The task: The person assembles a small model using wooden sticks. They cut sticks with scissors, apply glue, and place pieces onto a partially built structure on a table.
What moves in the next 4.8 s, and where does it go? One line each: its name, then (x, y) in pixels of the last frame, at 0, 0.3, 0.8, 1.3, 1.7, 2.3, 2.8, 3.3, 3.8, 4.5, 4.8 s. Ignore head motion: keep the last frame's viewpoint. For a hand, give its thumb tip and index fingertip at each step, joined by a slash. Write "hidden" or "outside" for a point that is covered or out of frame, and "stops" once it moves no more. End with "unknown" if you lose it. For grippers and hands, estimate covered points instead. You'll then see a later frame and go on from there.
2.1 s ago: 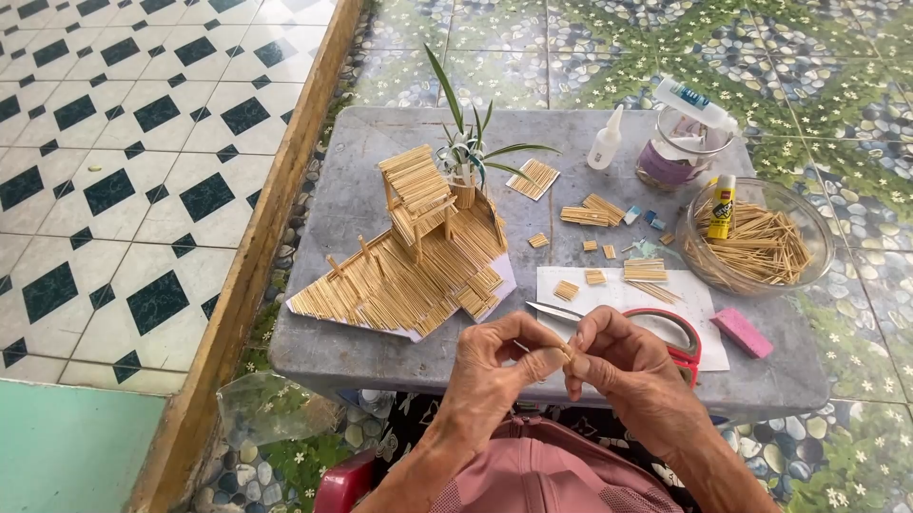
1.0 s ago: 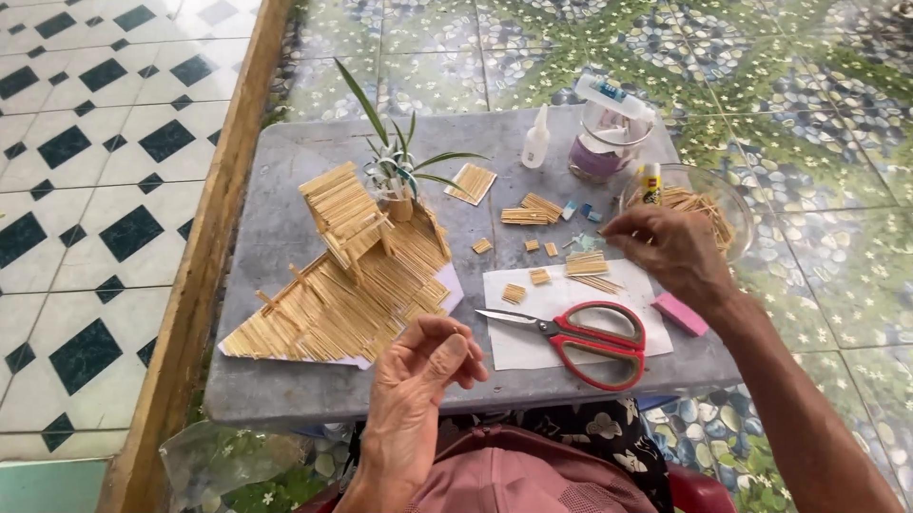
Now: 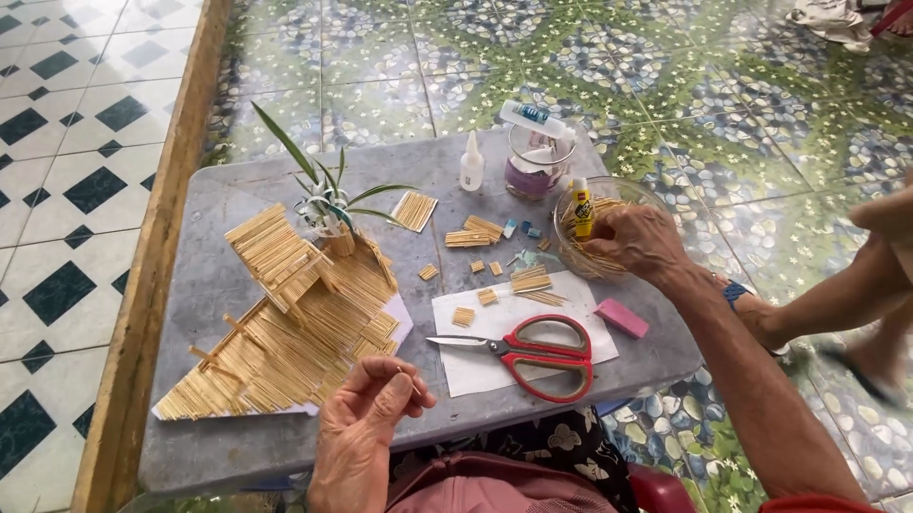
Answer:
short wooden stick piece: (414, 383) (203, 407) (332, 394) (420, 385) (392, 379) (393, 401) (396, 403) (403, 407) (410, 407) (390, 395) (383, 401)
thin wooden toothpick: hidden hidden hidden (469, 378) (457, 384) (438, 395) (440, 397) (446, 400) (441, 396) (427, 379) (418, 395)
left hand: (406, 377)/(413, 377) (194, 412)/(197, 403) (355, 383)/(351, 375) (425, 394)/(425, 388) (393, 382)/(386, 374) (392, 401)/(390, 395) (396, 405)/(391, 397) (395, 403)/(390, 400) (412, 410)/(407, 407) (385, 395)/(381, 396) (374, 400)/(371, 400)
right hand: (592, 245)/(600, 245) (587, 251)/(603, 250) (639, 223)/(639, 222) (470, 395)/(472, 393) (450, 385)/(451, 383) (437, 411)/(439, 407) (436, 412)/(438, 411) (431, 417)/(428, 407) (426, 411)/(429, 411) (425, 393)/(423, 387) (412, 399)/(408, 383)

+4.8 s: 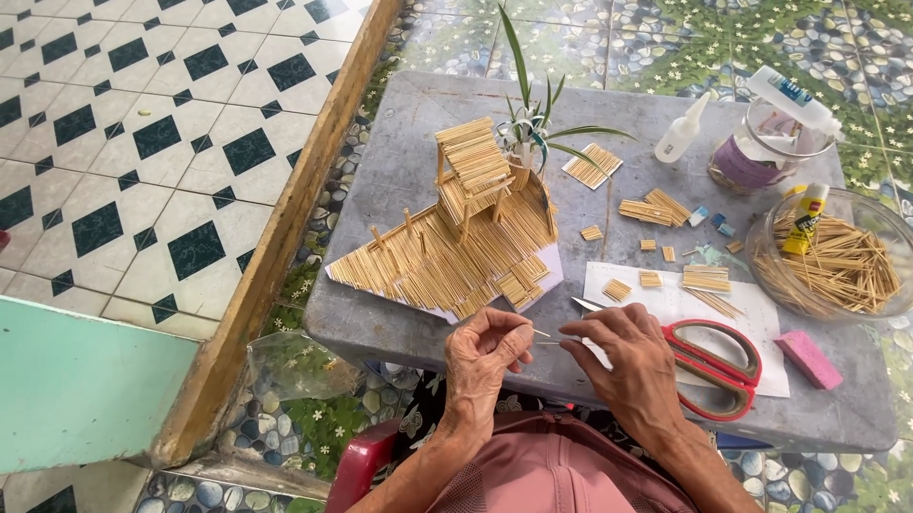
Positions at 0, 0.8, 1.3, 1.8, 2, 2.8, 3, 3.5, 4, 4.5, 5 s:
red-handled scissors: (688, 358) (688, 358) (688, 358) (688, 358) (671, 349) (640, 406) (637, 408) (631, 408) (620, 422) (627, 409) (681, 342)
short wooden stick piece: (541, 333) (536, 335) (553, 347) (570, 360) (576, 369) hidden hidden hidden hidden (582, 374) (551, 353)
left hand: (533, 329)/(528, 328) (534, 334)/(535, 331) (530, 333)/(530, 329) (565, 362)/(562, 365) (572, 370)/(572, 373) (577, 373)/(576, 374) (577, 379)/(577, 376) (571, 379)/(572, 382) (582, 376)/(578, 376) (578, 377)/(578, 379) (547, 356)/(550, 359)
right hand: (563, 343)/(563, 327) (576, 274)/(578, 274) (566, 272)/(568, 279) (636, 358)/(635, 347) (697, 379)/(695, 337) (636, 450)/(655, 399) (623, 459)/(648, 398) (621, 458)/(642, 395) (623, 441)/(631, 418) (615, 434)/(639, 422) (694, 360)/(699, 321)

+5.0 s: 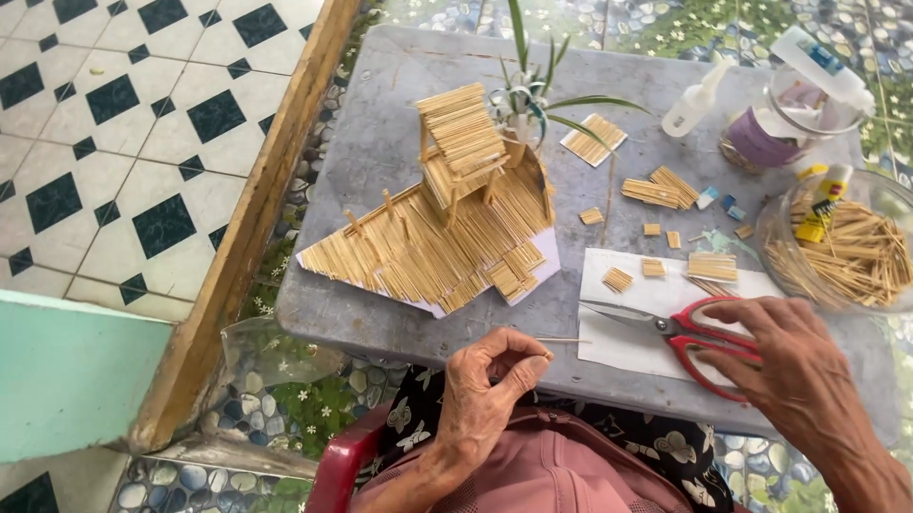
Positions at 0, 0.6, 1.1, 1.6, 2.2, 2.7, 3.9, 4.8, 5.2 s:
red-handled scissors: (685, 335) (712, 336) stops
short wooden stick piece: (549, 358) (546, 359) (545, 356) hidden hidden hidden (610, 374) (606, 378) (610, 384)
left hand: (545, 361)/(548, 364) (545, 361)/(545, 364) (543, 359)/(543, 362) (517, 319)/(514, 320) (517, 294)/(508, 294) (518, 298)/(509, 300) (613, 381)/(610, 377) (603, 379)/(605, 382) (614, 395)/(613, 398)
right hand: (701, 357)/(708, 314) (576, 270)/(549, 256) (568, 270)/(548, 260) (556, 264)/(553, 251) (551, 265)/(543, 261) (550, 271)/(545, 265) (622, 381)/(630, 371) (592, 400)/(614, 366) (619, 383)/(613, 375)

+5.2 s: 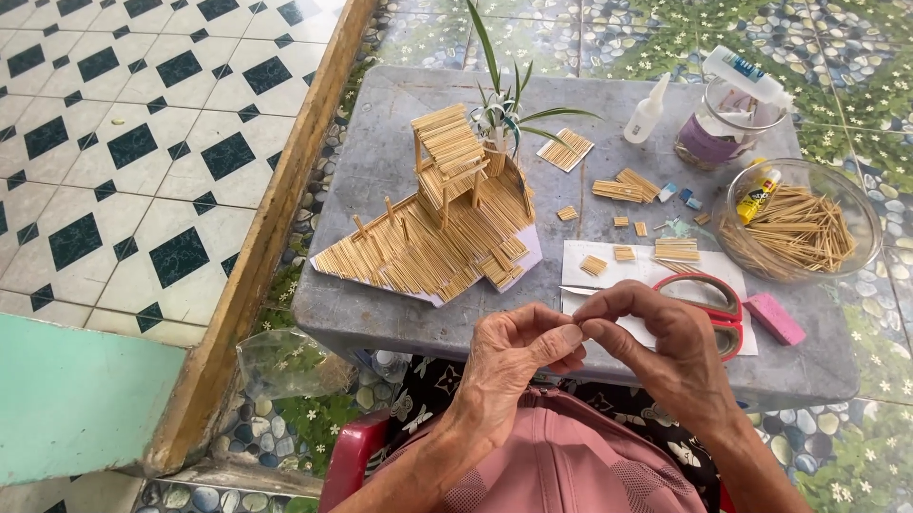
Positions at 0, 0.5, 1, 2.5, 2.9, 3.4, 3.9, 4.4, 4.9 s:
red-handled scissors: (676, 309) (676, 309) (676, 309) (668, 372) (651, 374) (645, 376) (644, 379) (670, 322) (675, 321)
short wooden stick piece: (579, 326) (576, 324) (578, 329) (584, 342) hidden hidden hidden (536, 308) (536, 304)
left hand: (581, 330)/(582, 336) (574, 328)/(578, 336) (576, 331)/(575, 334) (586, 345)/(585, 339) (580, 356)/(588, 349) (585, 357)/(590, 353) (592, 355)/(598, 349) (537, 310)/(539, 304) (541, 306)/(538, 304)
right hand: (587, 325)/(583, 322) (582, 319)/(590, 317) (585, 326)/(578, 321) (659, 432)/(669, 357) (636, 433)/(659, 358) (630, 423)/(653, 361) (620, 417)/(650, 381) (673, 341)/(676, 313) (570, 318)/(567, 312)

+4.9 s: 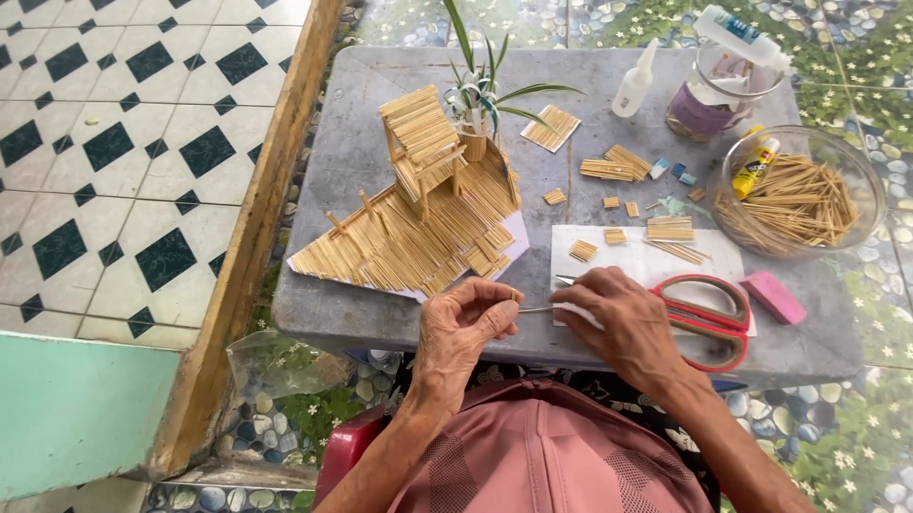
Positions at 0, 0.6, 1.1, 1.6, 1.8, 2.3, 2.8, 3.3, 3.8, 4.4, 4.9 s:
short wooden stick piece: (516, 301) (518, 303) (520, 305) (519, 308) (520, 308) (529, 313) (532, 315) hidden hidden hidden hidden
thin wooden toothpick: (536, 309) (540, 309) (521, 322) (516, 325) (518, 326) (528, 320) (534, 317) (546, 333) (558, 349) (544, 349) (539, 343)
left hand: (522, 303)/(520, 299) (521, 311)/(516, 300) (525, 312)/(520, 306) (527, 316)/(520, 312) (527, 317)/(520, 313) (533, 320)/(533, 321) (538, 322)/(535, 320) (546, 347)/(535, 346) (553, 353)/(549, 358) (544, 348)/(543, 350) (540, 343)/(534, 348)
right hand: (557, 310)/(554, 304) (566, 319)/(570, 328) (547, 332)/(548, 336) (543, 335)/(544, 340) (543, 338)/(544, 339) (541, 336)/(539, 334) (542, 331)/(543, 332) (559, 348)/(572, 342) (581, 339)/(580, 341) (569, 345)/(566, 342) (566, 335)/(566, 335)

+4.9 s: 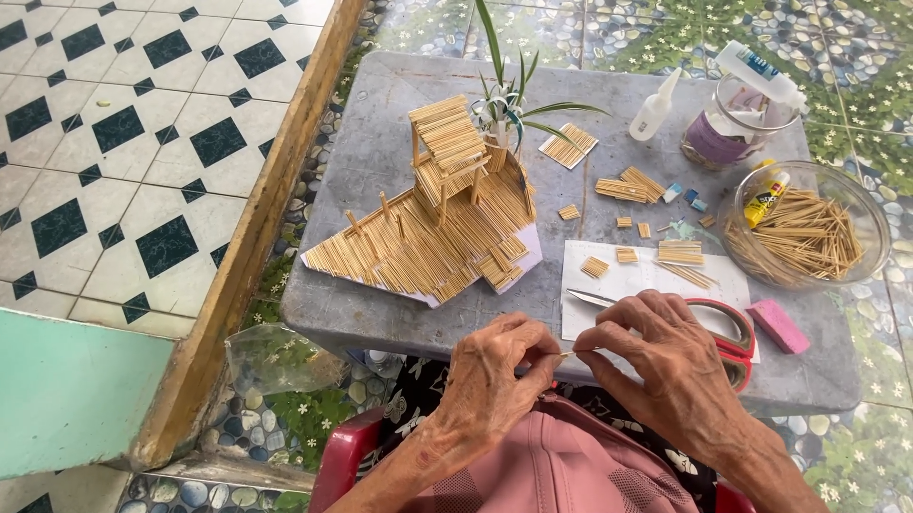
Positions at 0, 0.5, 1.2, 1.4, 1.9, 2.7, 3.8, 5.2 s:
short wooden stick piece: hidden (546, 322) (540, 311) (538, 307) (534, 298) (520, 299) hidden (547, 312)
thin wooden toothpick: (566, 353) (578, 321) (565, 338) (557, 327) (538, 306) (542, 304) hidden (556, 317)
left hand: (555, 355)/(550, 359) (543, 326)/(542, 325) (553, 339)/(552, 338) (542, 321)/(537, 332) (531, 299)/(530, 300) (514, 308)/(510, 304) (518, 352)/(518, 363) (551, 317)/(546, 318)
right hand: (584, 348)/(583, 349) (602, 336)/(599, 330) (575, 343)/(572, 338) (564, 337)/(565, 332) (528, 321)/(538, 326) (549, 322)/(546, 322) (595, 359)/(544, 360) (554, 327)/(558, 335)

